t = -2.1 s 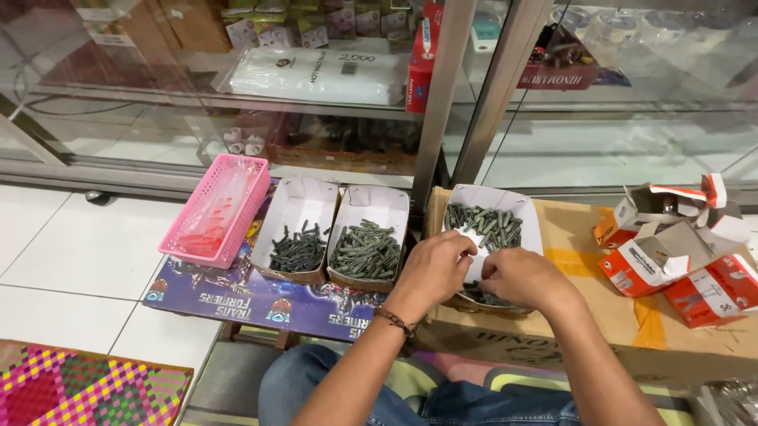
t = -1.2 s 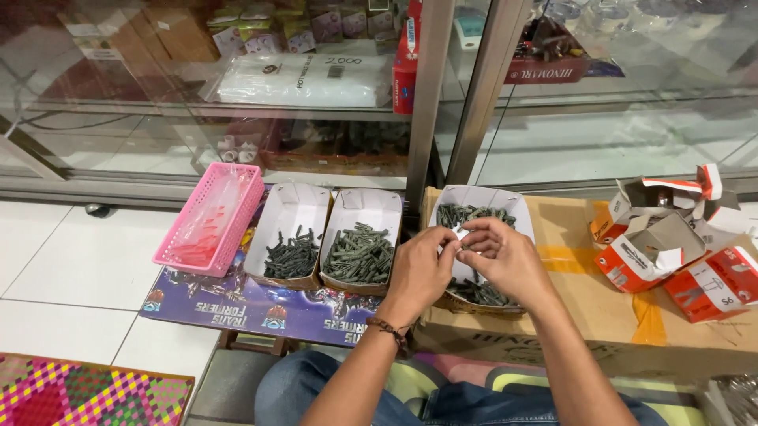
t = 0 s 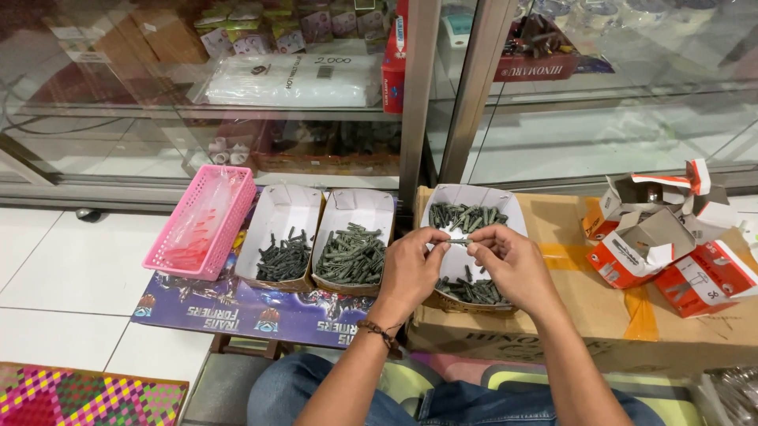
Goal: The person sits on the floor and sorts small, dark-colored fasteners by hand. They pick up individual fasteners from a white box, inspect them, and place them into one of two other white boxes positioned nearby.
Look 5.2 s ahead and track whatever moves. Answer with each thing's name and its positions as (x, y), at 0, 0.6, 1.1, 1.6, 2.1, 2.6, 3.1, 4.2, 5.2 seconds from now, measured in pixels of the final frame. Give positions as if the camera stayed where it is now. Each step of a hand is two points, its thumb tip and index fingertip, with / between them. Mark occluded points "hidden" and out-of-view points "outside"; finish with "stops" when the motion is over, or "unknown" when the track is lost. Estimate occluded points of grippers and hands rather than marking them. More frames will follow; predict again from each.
gray-green wall plug: (459, 241) (458, 242) (459, 243) (458, 244) (438, 243) (351, 244) hidden hidden hidden
left hand: (444, 246)/(448, 240) (443, 243)/(447, 243) (444, 241)/(445, 249) (445, 248)/(446, 245) (424, 250)/(429, 244) (337, 253)/(345, 245) (349, 257)/(356, 248) (447, 232)/(454, 228) (454, 227)/(458, 221)
right hand: (474, 251)/(470, 240) (474, 248)/(468, 247) (476, 242)/(470, 261) (473, 253)/(468, 245) (454, 252)/(451, 241) (368, 256)/(364, 251) (391, 242)/(386, 236) (462, 229)/(466, 236) (486, 224)/(476, 231)

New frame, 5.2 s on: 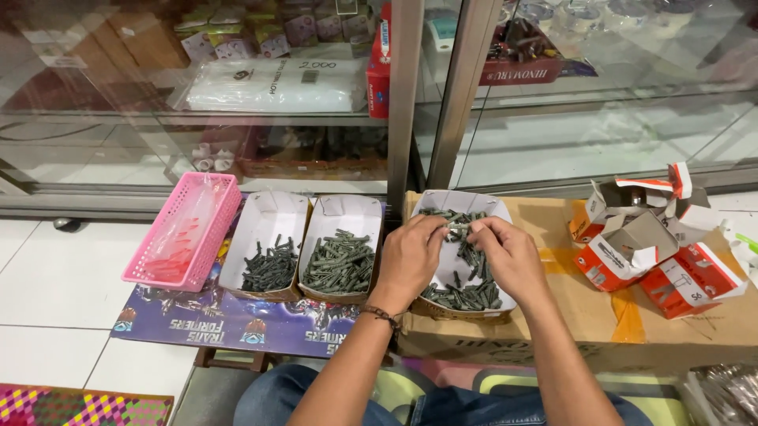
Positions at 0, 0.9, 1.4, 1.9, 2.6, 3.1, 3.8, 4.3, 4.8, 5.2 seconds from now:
gray-green wall plug: (459, 227) (456, 233) (455, 231) (456, 232) (453, 228) (381, 246) (340, 255) hidden hidden hidden
left hand: (444, 231)/(447, 224) (440, 236)/(447, 228) (441, 234)/(447, 229) (442, 227)/(441, 238) (439, 230)/(447, 230) (364, 254)/(366, 250) (324, 271)/(328, 269) (402, 243)/(410, 239) (429, 246)/(436, 246) (429, 249)/(434, 250)
right hand: (475, 227)/(466, 234) (469, 242)/(465, 231) (469, 238)/(461, 232) (473, 232)/(463, 249) (469, 233)/(460, 231) (399, 248)/(393, 242) (363, 254)/(355, 251) (442, 234)/(436, 225) (451, 262)/(447, 257) (458, 278)/(457, 267)

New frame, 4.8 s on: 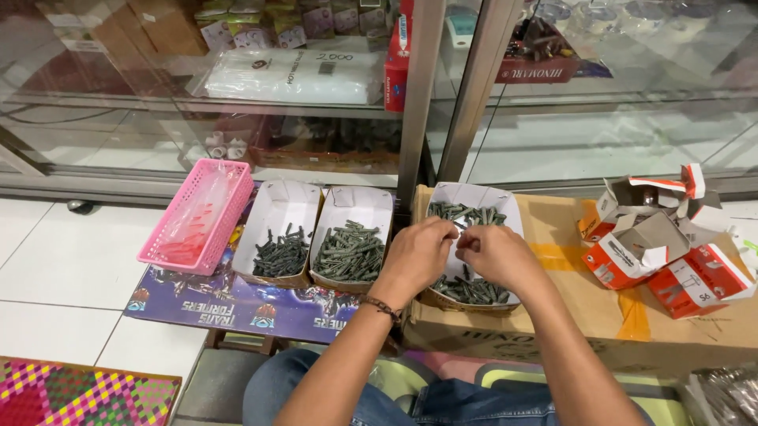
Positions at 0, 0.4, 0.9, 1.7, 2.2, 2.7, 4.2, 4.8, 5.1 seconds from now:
dark gray wall plug: hidden hidden (459, 232) (459, 232) (457, 236) (460, 234) (452, 234) (318, 241) (272, 244)
left hand: (445, 240)/(452, 240) (445, 242)/(450, 244) (450, 239)/(457, 235) (449, 235)/(453, 234) (446, 242)/(452, 236) (449, 235)/(454, 235) (442, 238)/(448, 232) (303, 248)/(310, 244) (258, 249)/(264, 242)
right hand: (466, 256)/(462, 251) (472, 273)/(471, 262) (469, 254)/(467, 235) (473, 238)/(463, 245) (470, 247)/(464, 239) (473, 235)/(466, 249) (463, 244)/(458, 237) (333, 249)/(330, 245) (287, 249)/(284, 247)

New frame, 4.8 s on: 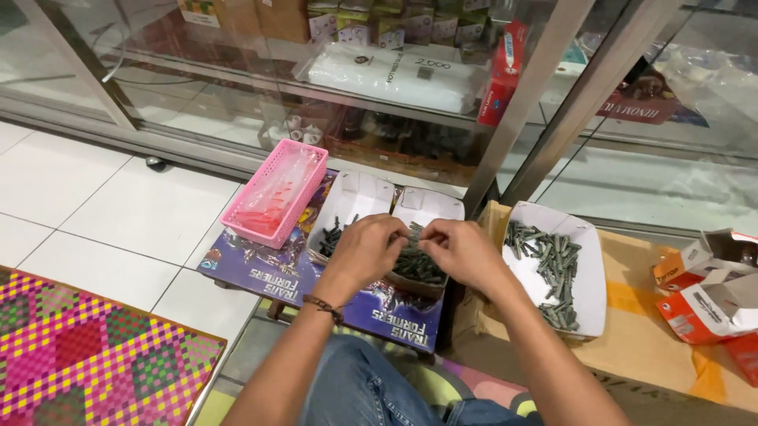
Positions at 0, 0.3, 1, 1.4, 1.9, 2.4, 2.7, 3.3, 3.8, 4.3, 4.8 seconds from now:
dark gray wall plug: (413, 238) (366, 231) hidden hidden hidden hidden hidden hidden hidden hidden hidden
left hand: (399, 242)/(405, 239) (352, 234)/(358, 229) (467, 252)/(470, 249) (548, 267)/(552, 269) (540, 262)/(545, 255) (547, 258)/(547, 257) (547, 257)/(548, 257) (546, 257)/(546, 255) (546, 259)/(548, 258) stops
right hand: (427, 248)/(422, 244) (381, 239)/(375, 237) (516, 245)/(513, 237) (560, 270)/(560, 260) (554, 273)/(548, 267) (564, 265)/(559, 254) (569, 265)/(554, 267) (570, 267)/(558, 259) (567, 272)/(560, 258) (567, 268)/(554, 265) (565, 274)/(558, 260)

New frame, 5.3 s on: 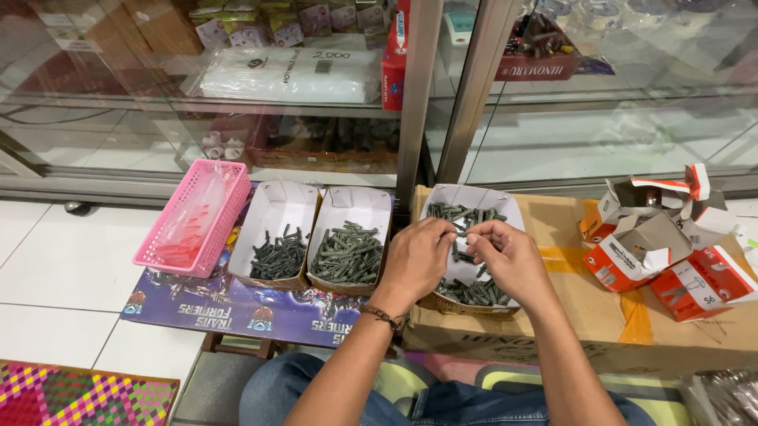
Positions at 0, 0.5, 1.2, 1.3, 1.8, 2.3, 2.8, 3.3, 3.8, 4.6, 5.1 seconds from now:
dark gray wall plug: (462, 234) (447, 236) (288, 257) (279, 258) (272, 253) hidden hidden hidden hidden hidden hidden
left hand: (450, 237)/(455, 235) (432, 237)/(438, 236) (274, 266)/(283, 260) (265, 268)/(272, 263) (258, 261)/(264, 255) (390, 248)/(399, 243) (443, 245)/(451, 242) (445, 243)/(454, 236) (445, 238)/(451, 233) (444, 239)/(448, 235) (439, 242)/(445, 236)
right hand: (475, 241)/(466, 235) (459, 239)/(453, 234) (302, 262)/(300, 260) (292, 263)/(290, 262) (286, 254)/(281, 253) (418, 235)/(415, 227) (466, 255)/(461, 248) (461, 252)/(459, 246) (476, 233)/(468, 242) (472, 242)/(464, 242) (468, 247)/(464, 235)

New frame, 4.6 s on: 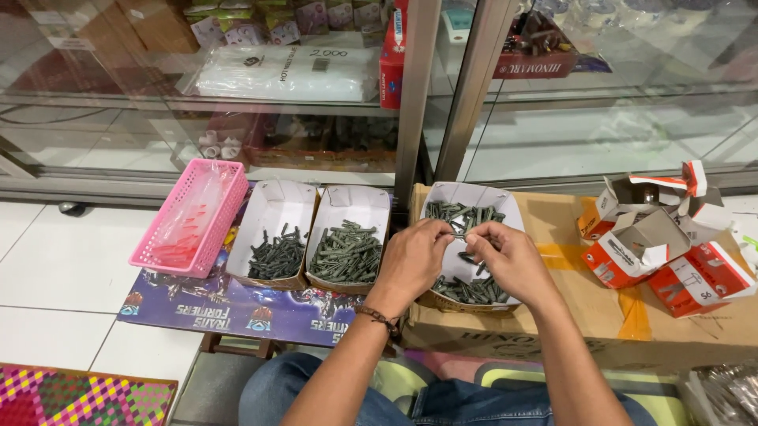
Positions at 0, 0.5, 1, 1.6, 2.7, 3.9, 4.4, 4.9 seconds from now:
gray-green wall plug: (459, 235) (456, 237) (457, 235) (459, 237) (457, 238) (461, 236) (411, 236) (329, 246)
left hand: (447, 238)/(450, 234) (442, 241)/(448, 235) (443, 238)/(449, 235) (443, 232)/(445, 242) (445, 244)/(448, 237) (449, 238)/(453, 237) (396, 244)/(401, 234) (311, 255)/(317, 248)
right hand: (474, 241)/(467, 241) (471, 246)/(467, 234) (474, 243)/(466, 237) (476, 235)/(468, 251) (469, 249)/(468, 236) (476, 240)/(470, 238) (427, 241)/(421, 230) (346, 254)/(341, 246)

